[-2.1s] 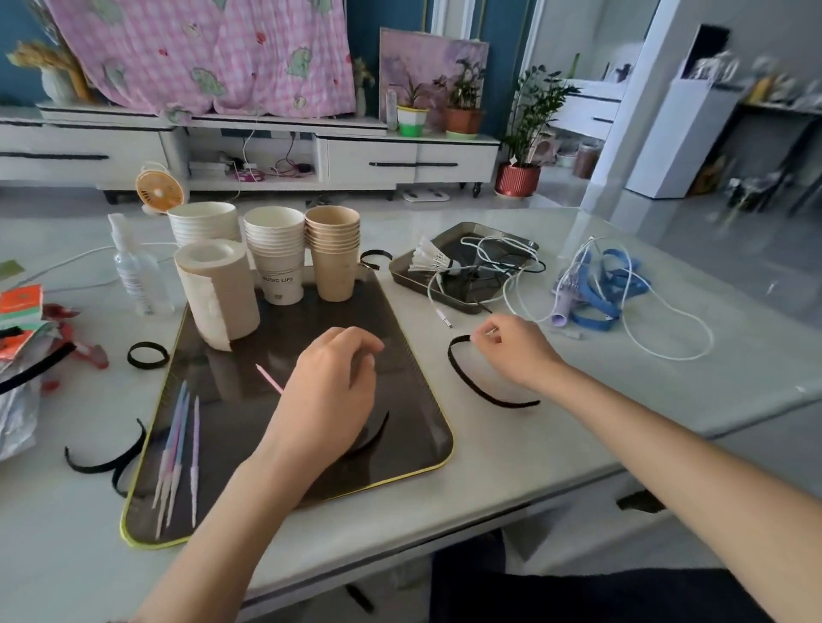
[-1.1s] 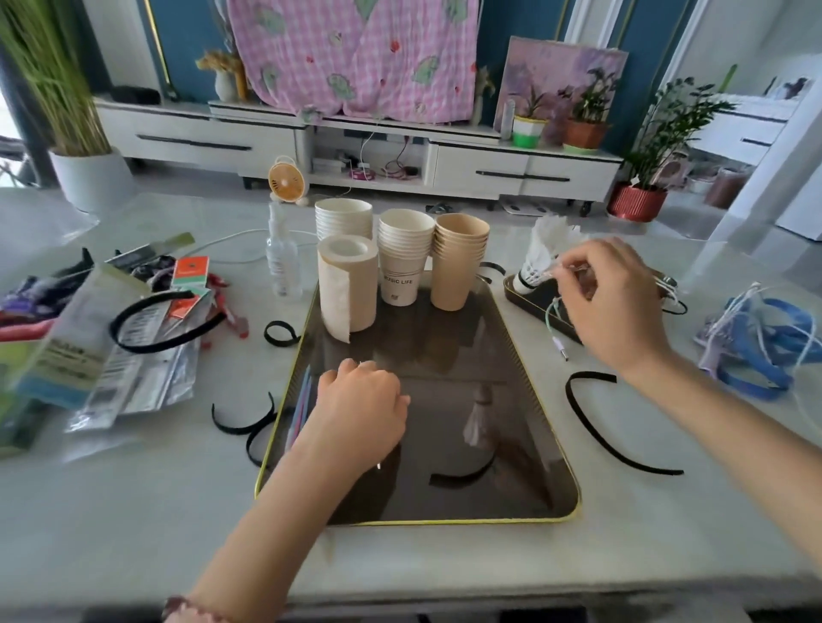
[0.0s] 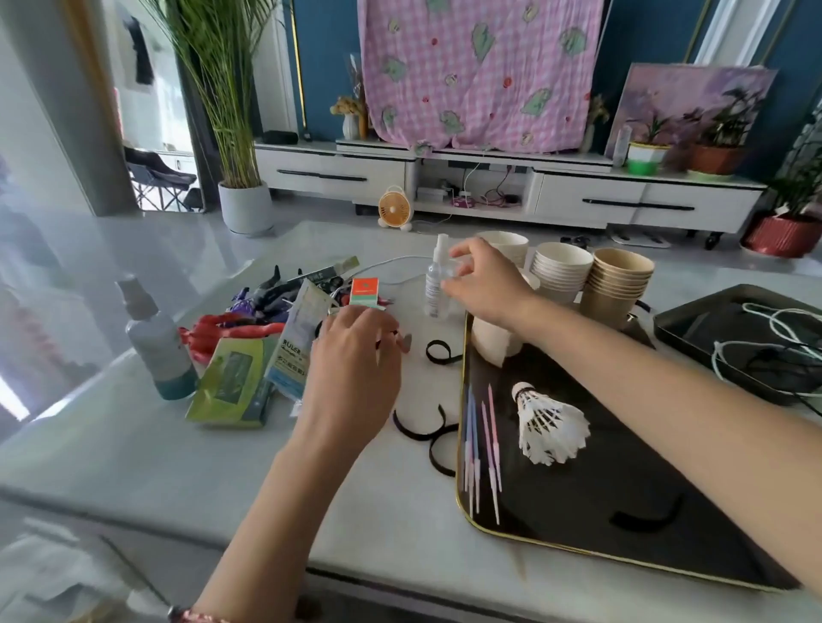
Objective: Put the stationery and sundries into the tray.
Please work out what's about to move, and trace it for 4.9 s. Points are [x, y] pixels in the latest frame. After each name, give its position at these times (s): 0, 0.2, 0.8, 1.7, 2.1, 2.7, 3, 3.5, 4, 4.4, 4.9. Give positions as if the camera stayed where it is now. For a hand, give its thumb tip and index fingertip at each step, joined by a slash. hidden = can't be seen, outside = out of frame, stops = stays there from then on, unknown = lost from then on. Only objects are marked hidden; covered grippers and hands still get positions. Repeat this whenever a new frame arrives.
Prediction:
slim clear spray bottle: [438, 280] [438, 280] [420, 277] [600, 309] [571, 370] [537, 337] [537, 337] [525, 333] [532, 330] stops
spray bottle with teal label: [158, 343] [158, 343] [150, 335] [427, 334] [498, 321] [505, 325] [503, 321] [508, 327] stops
pink plastic pick: [495, 437] [495, 437] [495, 437] [495, 437] [495, 437] [495, 437] [495, 437] [495, 437] [505, 443] [483, 476] [483, 466]
bunch of colored plastic picks: [478, 452] [478, 452] [478, 452] [478, 452] [478, 452] [478, 452] [478, 452] [478, 452] [478, 452] [478, 452] [473, 476]
left hand: [385, 328]/[394, 316] [314, 312]/[325, 293] [187, 324]/[107, 307] [450, 346]/[431, 331] [517, 327]/[482, 302] [512, 334]/[491, 304] [507, 325]/[485, 304] [503, 337]/[485, 305] [450, 356]/[461, 347] [457, 384]/[479, 371] [489, 403]/[483, 387]
right hand: [440, 275]/[446, 246] [433, 246]/[431, 205] [406, 265]/[415, 260] [592, 281]/[600, 260] [552, 342]/[568, 333] [520, 310]/[529, 293] [525, 335]/[531, 302] [514, 338]/[531, 309] [500, 416]/[502, 419] [500, 464]/[486, 460] [497, 450]/[475, 448]

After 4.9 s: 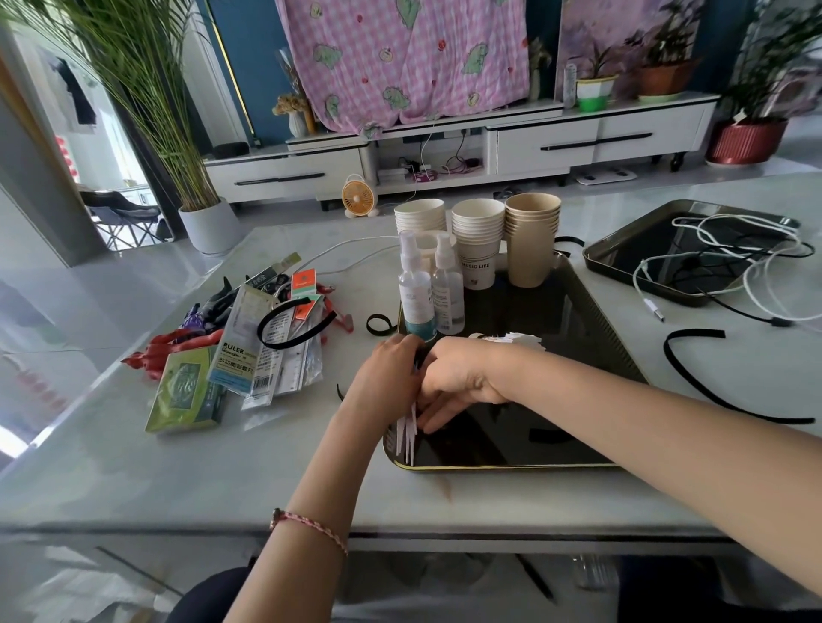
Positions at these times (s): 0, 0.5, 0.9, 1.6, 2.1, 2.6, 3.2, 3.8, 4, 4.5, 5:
white shuttlecock: [514, 342] [514, 342] [514, 342] [497, 368] [438, 371] [458, 364] stops
ruler pack with yellow tab and blue end: [243, 339] [243, 339] [243, 339] [243, 339] [243, 339] [243, 339] [252, 340] [204, 278] [309, 270] [533, 413] [490, 429]
short black strap: [551, 435] [551, 435] [551, 435] [551, 435] [551, 435] [551, 435] [551, 435] [551, 435] [551, 435] [544, 412] [538, 390]
left hand: [423, 361]/[421, 348] [406, 367]/[421, 345] [405, 364]/[428, 348] [423, 375]/[429, 350] [321, 336]/[338, 322] [300, 345]/[323, 327] [230, 358]/[210, 344] [193, 306]/[194, 316] [318, 288]/[320, 307] [285, 333]/[293, 327] [289, 371]/[275, 348]
right hand: [429, 400]/[415, 403] [429, 397]/[420, 402] [418, 398]/[411, 402] [463, 353]/[488, 356] [418, 324]/[442, 342] [374, 295]/[384, 305] [318, 324]/[319, 332] [291, 303]/[307, 322] [320, 263]/[323, 274] [511, 404]/[513, 405] [539, 404]/[520, 405]

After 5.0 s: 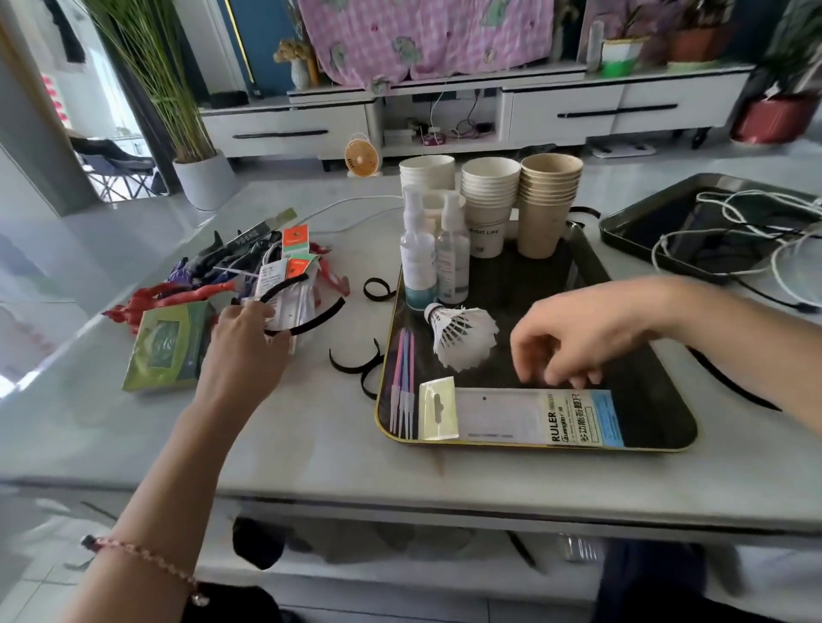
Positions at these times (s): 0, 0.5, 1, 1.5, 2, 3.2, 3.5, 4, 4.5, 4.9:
ruler pack with orange tab: [272, 283] [272, 283] [264, 294] [242, 285] [406, 280] [549, 422] stops
curled black strap: [302, 306] [295, 304] [338, 311] stops
short black strap: [550, 365] [539, 343] [536, 345] stops
left hand: [280, 332]/[266, 308] [267, 334]/[263, 306] [274, 329]/[257, 307] [218, 313]/[219, 286] [398, 299]/[410, 314] [484, 364]/[469, 380] [477, 388]/[473, 370] [300, 287]/[313, 284] [265, 315]/[261, 289] [288, 324]/[257, 296]
right hand: [544, 380]/[523, 380] [561, 363]/[570, 360] [483, 354]/[483, 344] [419, 316]/[425, 319] [394, 250]/[393, 256] [499, 420]/[510, 398] [515, 420]/[529, 401] [371, 352]/[397, 346] [337, 288]/[352, 297] [332, 294]/[345, 301]

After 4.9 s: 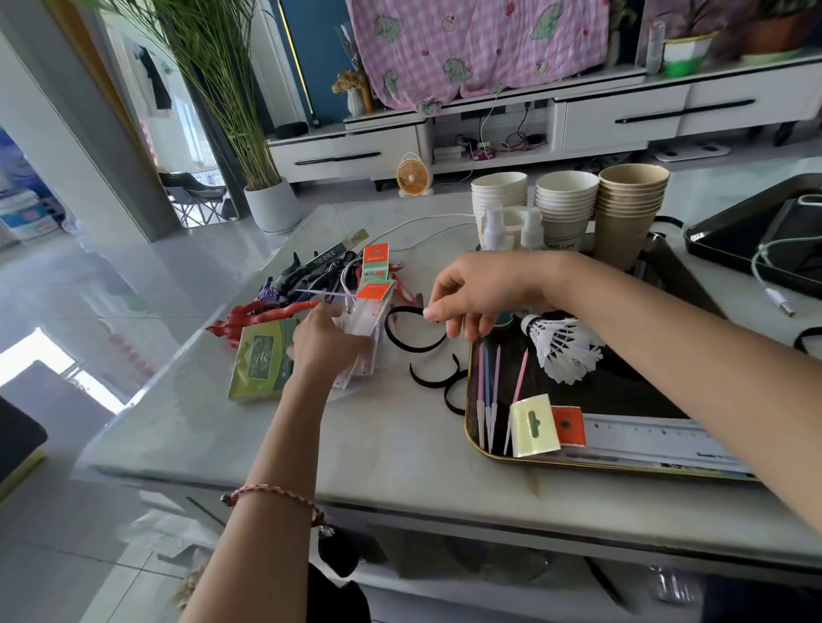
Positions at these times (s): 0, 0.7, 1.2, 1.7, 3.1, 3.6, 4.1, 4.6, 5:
ruler pack with orange tab and green edge: [362, 324] [596, 323] [743, 422] [687, 437] [694, 445] [694, 445] [694, 445] hidden hidden
ruler pack with orange tab and green label: [375, 267] [375, 267] [375, 267] [375, 267] [404, 275] [623, 323] [688, 388] [668, 440] [676, 443]
left hand: [368, 339]/[338, 313] [550, 363]/[561, 370] [550, 375]/[579, 377] [552, 371]/[582, 380] [389, 292]/[400, 317] [585, 374]/[597, 376] [559, 379]/[593, 381] [557, 355]/[589, 373] [620, 370]/[620, 396]
right hand: [419, 311]/[429, 318] [534, 298]/[533, 309] [662, 406]/[677, 412] [604, 423]/[581, 402] [435, 281]/[440, 298] [610, 318]/[606, 328] [649, 379]/[666, 386] [619, 433]/[633, 421] [622, 443]/[659, 410]

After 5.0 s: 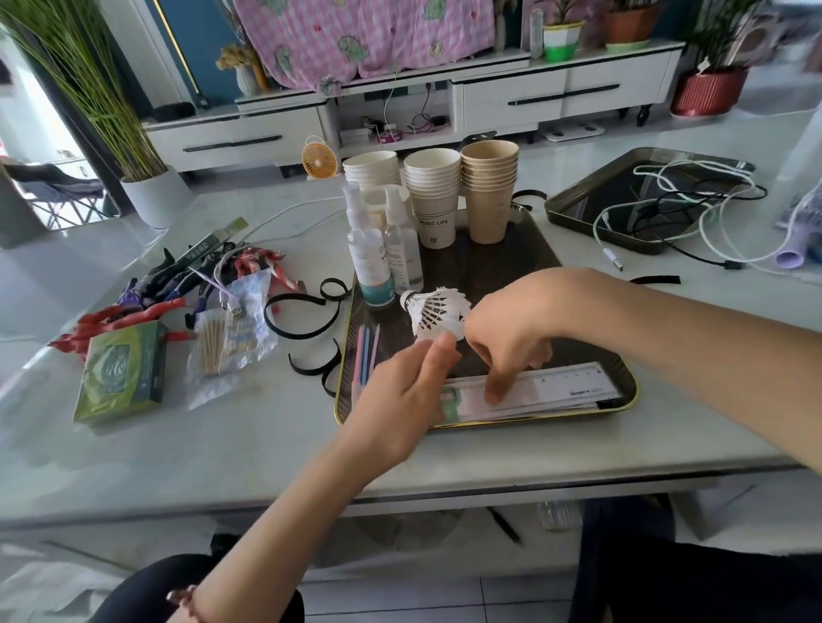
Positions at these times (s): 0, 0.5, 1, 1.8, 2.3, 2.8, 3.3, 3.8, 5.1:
pink plastic pick: [381, 376] [381, 376] [381, 376] [381, 376] [381, 376] [381, 376] [378, 397] [372, 378] [373, 376]
purple plastic pick: [213, 283] [213, 283] [213, 283] [271, 292] [307, 298] [376, 377] [367, 384] stops
bluish bag of cotton swabs: [247, 324] [247, 324] [222, 303] [201, 307] [201, 307] [201, 307] [201, 307] [201, 307] [215, 312]
left hand: [455, 334]/[471, 358] [242, 330]/[224, 333] [263, 334]/[227, 326] [172, 318]/[194, 319] [278, 311]/[295, 323] [347, 336]/[369, 325] [348, 340]/[365, 334] [255, 327]/[280, 309] [259, 338]/[233, 326]
right hand: [477, 401]/[503, 366] [313, 326]/[331, 328] [295, 320]/[312, 323] [264, 291]/[280, 302] [295, 275]/[301, 291] [371, 319]/[382, 337] [383, 342]/[397, 356] [361, 323]/[370, 338] [292, 300]/[281, 323]

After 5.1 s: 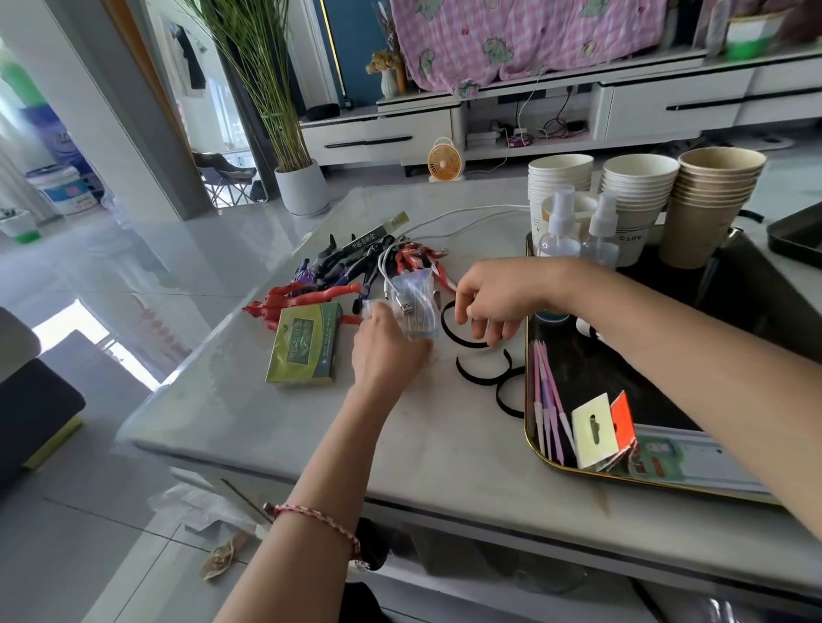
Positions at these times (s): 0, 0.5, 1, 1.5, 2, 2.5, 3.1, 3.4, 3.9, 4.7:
bluish bag of cotton swabs: [412, 306] [447, 330] [555, 318] [746, 348] [774, 411] outside outside [677, 386] [606, 369] hidden
clear bag of wooden cotton swabs: [389, 330] [389, 330] [388, 326] [404, 308] [615, 283] [786, 392] [806, 440] [749, 409] [665, 387] hidden
left hand: [424, 335]/[398, 318] [414, 331]/[430, 357] [400, 344]/[359, 337] [409, 276]/[381, 255] [513, 262]/[513, 242] [697, 319]/[704, 296] [640, 302]/[661, 287] [535, 306]/[555, 290] [524, 336]/[543, 323] [398, 332]/[414, 320]
right hand: [475, 304]/[457, 325] [450, 327]/[445, 326] [528, 290]/[520, 293] [687, 318]/[670, 319] [733, 381]/[720, 395] outside/[737, 278] [736, 435]/[701, 368] [687, 415]/[660, 354] [596, 380]/[597, 345] [412, 305]/[410, 284]

